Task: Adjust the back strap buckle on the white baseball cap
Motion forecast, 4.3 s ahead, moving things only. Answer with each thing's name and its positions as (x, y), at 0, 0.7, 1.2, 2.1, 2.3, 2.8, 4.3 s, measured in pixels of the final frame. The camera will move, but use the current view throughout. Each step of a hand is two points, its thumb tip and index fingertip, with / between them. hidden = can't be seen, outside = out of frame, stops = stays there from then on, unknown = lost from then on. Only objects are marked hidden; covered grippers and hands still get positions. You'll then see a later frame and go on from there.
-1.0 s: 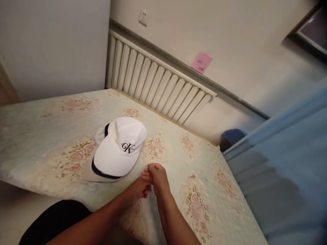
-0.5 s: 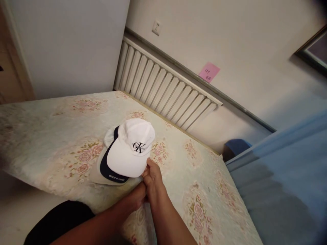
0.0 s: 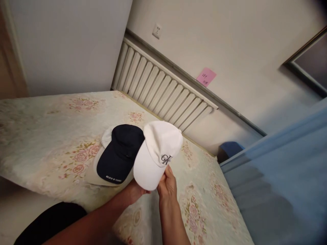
white baseball cap with CK logo: (158, 152) (160, 192) (162, 199) (158, 207) (157, 207) (164, 204) (173, 190)
left hand: (150, 173)/(154, 173) (154, 176)/(159, 173) (155, 178)/(162, 179) (151, 171)/(161, 177) (151, 170)/(161, 176) (151, 170)/(160, 171) (156, 180)/(163, 179)
right hand: (165, 164)/(165, 161) (170, 206)/(169, 199) unknown

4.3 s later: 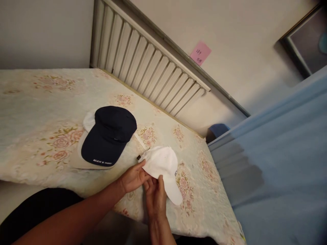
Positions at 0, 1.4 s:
white baseball cap with CK logo: (163, 167) (170, 166)
left hand: (147, 160)/(154, 159) (149, 169)/(151, 169)
right hand: (162, 174)/(156, 165) (180, 171)/(181, 163)

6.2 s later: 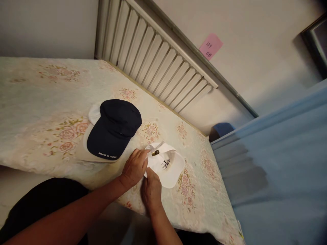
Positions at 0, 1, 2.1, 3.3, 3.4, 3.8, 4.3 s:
white baseball cap with CK logo: (165, 164) (164, 158) (163, 158) (162, 159) (162, 159) (160, 159) (158, 162)
left hand: (145, 158)/(150, 151) (147, 157)/(151, 150) (151, 157)/(152, 154) (153, 161)/(152, 156) (153, 159)/(153, 157) (149, 154)/(148, 160) (153, 159)/(152, 162)

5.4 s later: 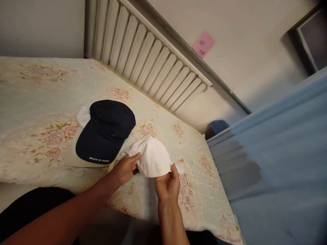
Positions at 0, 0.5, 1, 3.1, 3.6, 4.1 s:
white baseball cap with CK logo: (152, 158) (160, 162) (160, 168) (139, 178) (137, 181) (146, 174)
left hand: (143, 153)/(145, 148) (141, 151)/(151, 153) (141, 153)/(151, 155) unknown
right hand: (172, 162)/(167, 155) (176, 167)/(176, 159) (174, 169)/(168, 163) (158, 175)/(153, 170) (164, 174)/(156, 170) (169, 173)/(163, 170)

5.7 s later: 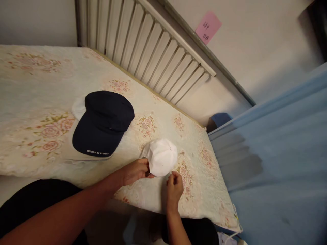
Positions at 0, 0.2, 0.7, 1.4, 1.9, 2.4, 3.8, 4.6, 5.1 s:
white baseball cap with CK logo: (160, 157) (160, 159) (160, 158) (161, 157) (162, 158) (164, 163) (181, 161) stops
left hand: (153, 170)/(157, 166) (154, 175)/(158, 171) (146, 178)/(151, 175) (125, 167)/(133, 165) (132, 175)/(132, 176) unknown
right hand: (171, 175)/(171, 173) (154, 187)/(151, 180) (146, 183)/(142, 172) (144, 181)/(141, 175) (144, 181)/(140, 180) (153, 188)/(148, 190) (180, 188)/(177, 189) (185, 184)/(183, 188) (185, 187)/(182, 187)

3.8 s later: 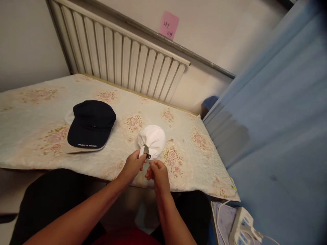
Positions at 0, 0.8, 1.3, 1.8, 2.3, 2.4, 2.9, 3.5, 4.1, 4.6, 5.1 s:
white baseball cap with CK logo: (152, 141) (149, 140) (147, 140) (145, 140) (148, 139) stops
left hand: (147, 155)/(146, 159) (148, 157)/(147, 161) (149, 158)/(147, 158) (146, 157)/(142, 162) (142, 157)/(147, 161) (141, 161)/(147, 160) (137, 168)/(145, 162) (137, 171)/(143, 171) (151, 159)/(149, 164) stops
right hand: (152, 161)/(151, 163) (152, 156)/(153, 160) (150, 156)/(150, 158) (149, 156)/(149, 159) (153, 155)/(153, 158) (154, 154)/(155, 158) (160, 155)/(160, 158) (160, 155)/(161, 159) (157, 156)/(159, 161) stops

